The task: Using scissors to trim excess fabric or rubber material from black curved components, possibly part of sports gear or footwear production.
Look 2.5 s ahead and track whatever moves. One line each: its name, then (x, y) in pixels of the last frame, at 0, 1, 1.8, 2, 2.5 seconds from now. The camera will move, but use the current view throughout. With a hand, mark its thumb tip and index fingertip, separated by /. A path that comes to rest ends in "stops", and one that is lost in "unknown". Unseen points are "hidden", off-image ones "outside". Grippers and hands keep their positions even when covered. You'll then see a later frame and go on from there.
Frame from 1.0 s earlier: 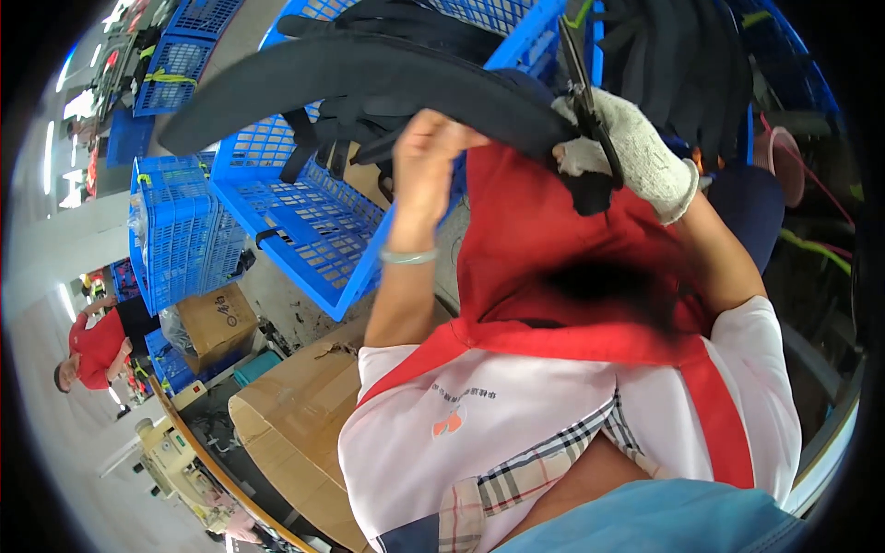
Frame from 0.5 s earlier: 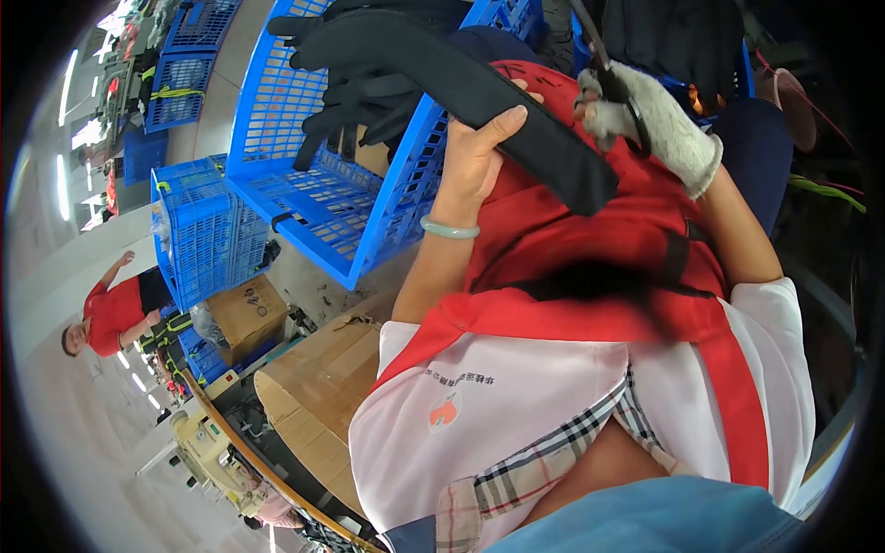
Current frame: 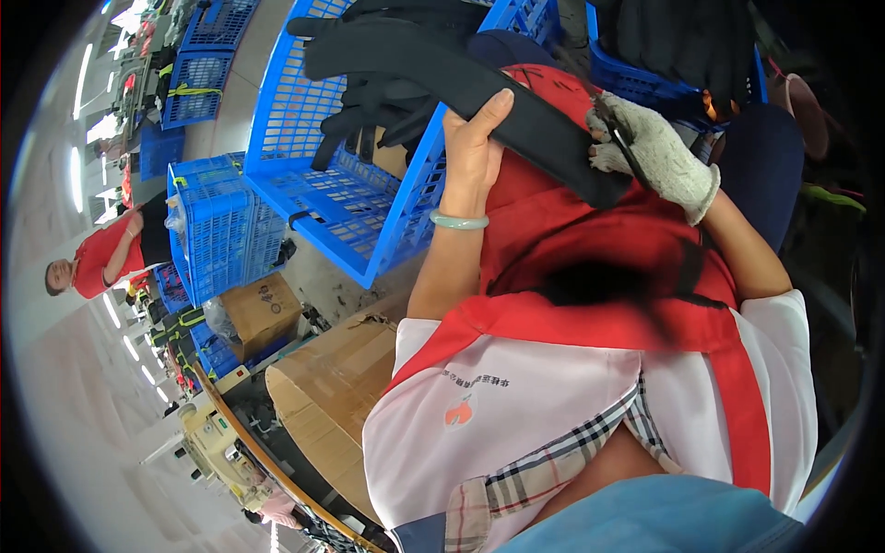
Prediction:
black curved padded strap: (467, 86) (444, 74) (460, 86) stops
black metal scissors: (613, 131) (590, 143) (580, 133) (577, 129) (580, 125)
left hand: (509, 96)/(499, 80) (519, 116)/(500, 91) (514, 111)/(496, 89) (518, 112)/(499, 89) (501, 104)/(486, 86)

